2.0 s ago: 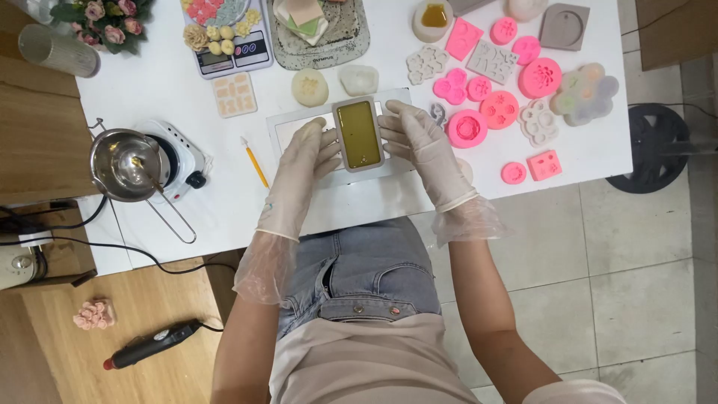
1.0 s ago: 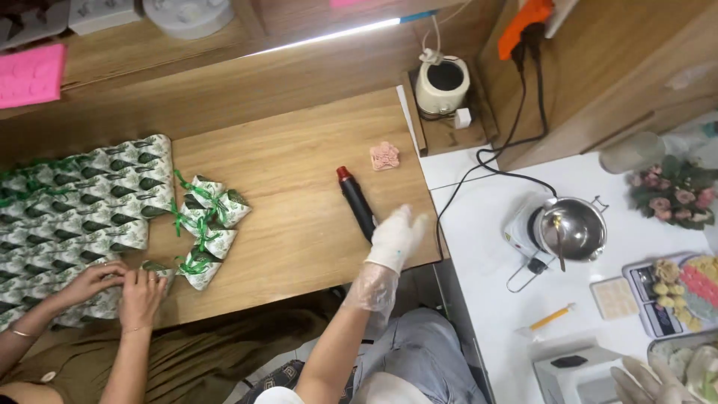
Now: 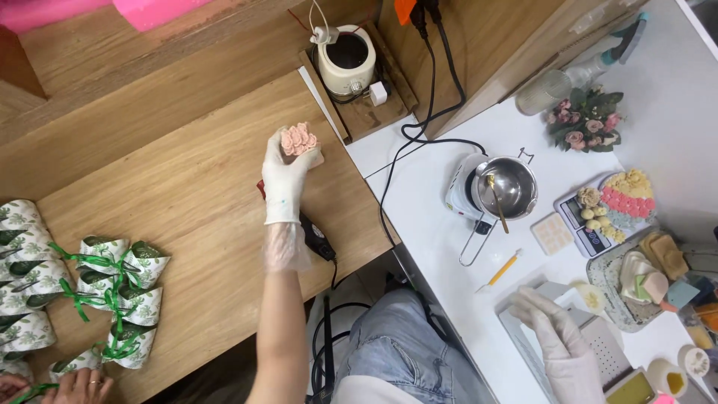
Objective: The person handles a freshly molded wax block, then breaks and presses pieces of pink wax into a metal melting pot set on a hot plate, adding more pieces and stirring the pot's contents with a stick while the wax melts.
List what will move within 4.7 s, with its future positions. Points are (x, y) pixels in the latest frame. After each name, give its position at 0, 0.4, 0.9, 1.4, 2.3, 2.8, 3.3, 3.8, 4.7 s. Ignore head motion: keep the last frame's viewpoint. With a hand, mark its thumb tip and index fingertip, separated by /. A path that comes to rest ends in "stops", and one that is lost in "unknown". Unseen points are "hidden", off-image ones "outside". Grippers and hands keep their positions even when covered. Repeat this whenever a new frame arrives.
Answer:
pink flower-shaped wax piece: (298, 139) (499, 315) (692, 403) (678, 381) (361, 233) (427, 213) (482, 197) (458, 192) (468, 186)
left hand: (313, 148)/(291, 127) (509, 344)/(506, 297) outside/(709, 383) (654, 347)/(694, 355) (341, 204)/(370, 203) (381, 198)/(393, 202) (478, 168)/(491, 174) (451, 166)/(466, 173) (450, 162)/(480, 175)
right hand: (542, 319)/(529, 298) (531, 299)/(522, 268) outside/(697, 370) outside (353, 217)/(371, 226) (396, 204)/(402, 210) (538, 177)/(521, 189) (532, 186)/(540, 196) (469, 171)/(484, 154)

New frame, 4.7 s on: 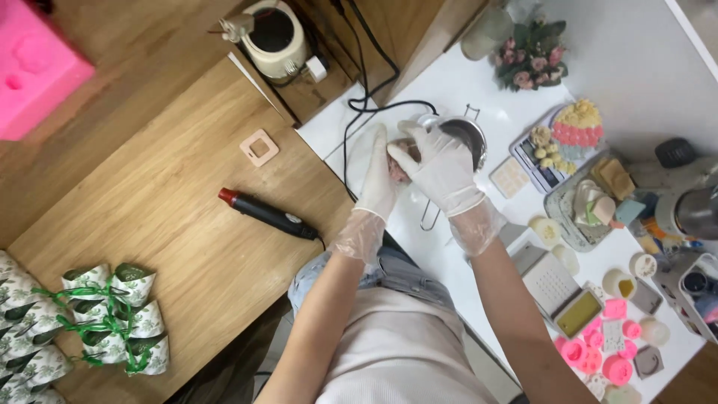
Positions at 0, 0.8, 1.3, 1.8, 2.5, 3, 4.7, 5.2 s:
pink flower-shaped wax piece: (401, 160) hidden hidden hidden (414, 176) (405, 180) (321, 161) (283, 181)
left hand: (382, 137)/(413, 145) (351, 153)/(371, 153) (376, 158)/(390, 158) (398, 155)/(413, 160) (406, 147)/(432, 163) (394, 150)/(417, 163) (172, 271)/(122, 238) (260, 161)/(287, 149)
right hand: (393, 150)/(406, 129) (353, 164)/(362, 162) (382, 167)/(391, 166) (410, 166)/(416, 166) (470, 153)/(474, 156) (456, 158)/(460, 161) (320, 138)/(300, 128) (292, 199)/(282, 152)

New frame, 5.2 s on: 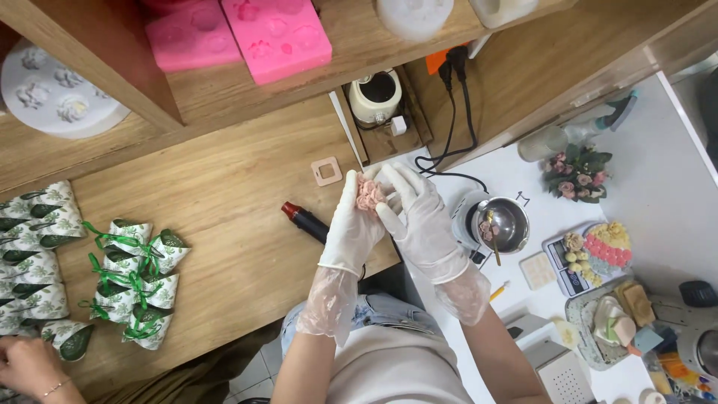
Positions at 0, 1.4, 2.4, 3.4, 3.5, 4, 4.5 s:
pink flower-shaped wax piece: (369, 194) (421, 218) hidden (490, 233) (497, 230) hidden hidden
left hand: (351, 173)/(373, 172) (409, 188)/(430, 209) (495, 212)/(497, 230) (485, 206)/(494, 233) (494, 209)/(503, 227) (487, 217)/(490, 220) (490, 215)/(498, 220)
right hand: (381, 208)/(388, 169) (423, 233)/(435, 213) (489, 234)/(493, 229) (512, 223)/(515, 238) (509, 221)/(508, 241) (505, 225)/(502, 229) (501, 225)/(500, 232)

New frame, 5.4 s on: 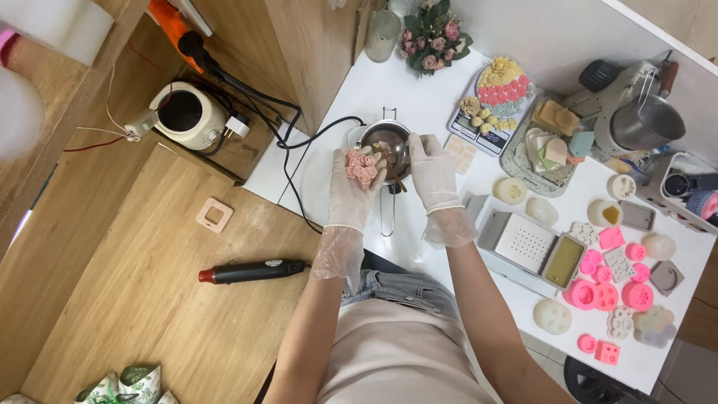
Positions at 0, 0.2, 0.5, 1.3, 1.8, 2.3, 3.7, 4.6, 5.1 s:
pink flower-shaped wax piece: (361, 167) (366, 177) (360, 208) (253, 287) (265, 273) (267, 268) (316, 217) (302, 229) (314, 218)
left hand: (336, 151)/(368, 148) (339, 152)/(376, 161) (340, 165)/(368, 191) (228, 261)/(258, 263) (237, 263)/(261, 258) (243, 261)/(264, 254) (290, 199)/(321, 180) (287, 211)/(300, 200) (295, 201)/(316, 194)
right hand: (413, 137)/(410, 145) (397, 147)/(394, 149) (365, 190)/(352, 181) (240, 275)/(229, 278) (260, 257)/(256, 253) (390, 103)/(387, 99) (336, 208)/(340, 198) (296, 218)/(309, 216) (377, 141)/(390, 139)

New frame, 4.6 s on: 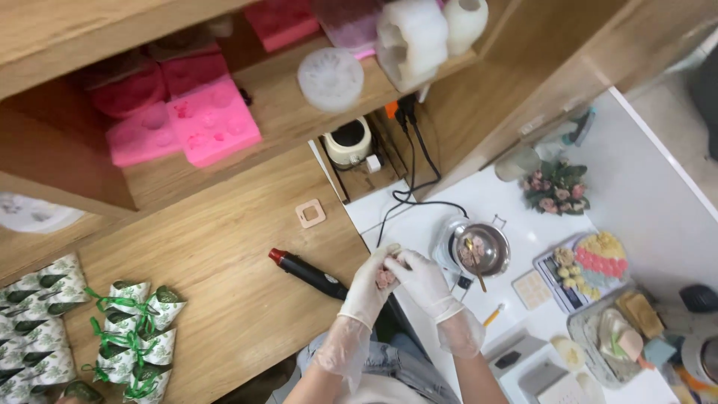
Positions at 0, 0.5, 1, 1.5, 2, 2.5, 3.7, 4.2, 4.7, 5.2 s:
pink flower-shaped wax piece: (386, 275) (400, 272) (427, 262) (441, 270) (419, 285) hidden (372, 278) (422, 261) (452, 256) (443, 256)
left hand: (383, 253)/(395, 251) (396, 250)/(411, 254) (419, 238)/(443, 248) (444, 244)/(460, 264) (414, 260)/(429, 283) (362, 273)/(390, 287) (358, 256)/(371, 273) (405, 234)/(433, 244) (434, 235)/(459, 250) (441, 242)/(455, 258)
right hand: (392, 264)/(400, 268) (487, 244)/(494, 248) (462, 276)/(471, 277) (435, 287)/(461, 278) (416, 289)/(429, 282) (374, 294)/(371, 289) (497, 239)/(488, 246) (499, 258)/(495, 264) (446, 266)/(450, 257) (435, 264)/(441, 268)

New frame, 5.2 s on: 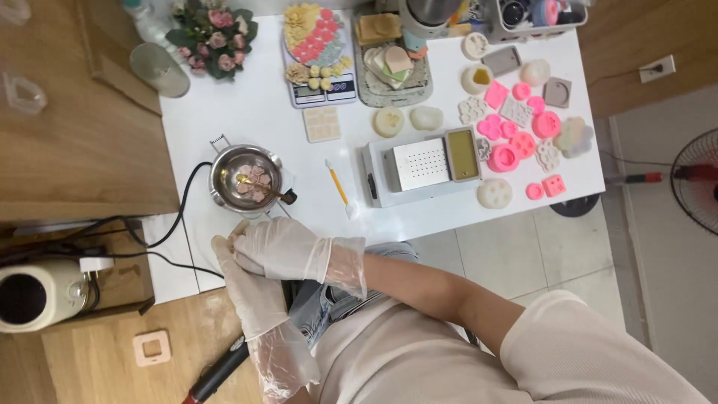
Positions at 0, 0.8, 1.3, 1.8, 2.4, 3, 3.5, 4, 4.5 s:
pink flower-shaped wax piece: (232, 247) (231, 254) (226, 246) (249, 237) (263, 236) (246, 224) (232, 215) (212, 277) (173, 289)
left hand: (215, 241)/(246, 224) (191, 257)/(215, 229) (185, 241)/(216, 210) (224, 232)/(265, 217) (241, 229)/(273, 217) (254, 215)/(280, 207) (190, 212)/(220, 192) (174, 275)/(203, 252) (150, 310)/(156, 293)
right hand: (239, 258)/(250, 247) (273, 172)/(279, 165) (245, 263)/(238, 234) (254, 263)/(250, 244) (270, 256)/(258, 240) (286, 242)/(268, 226) (240, 181)/(244, 162) outside (185, 288)/(164, 284)

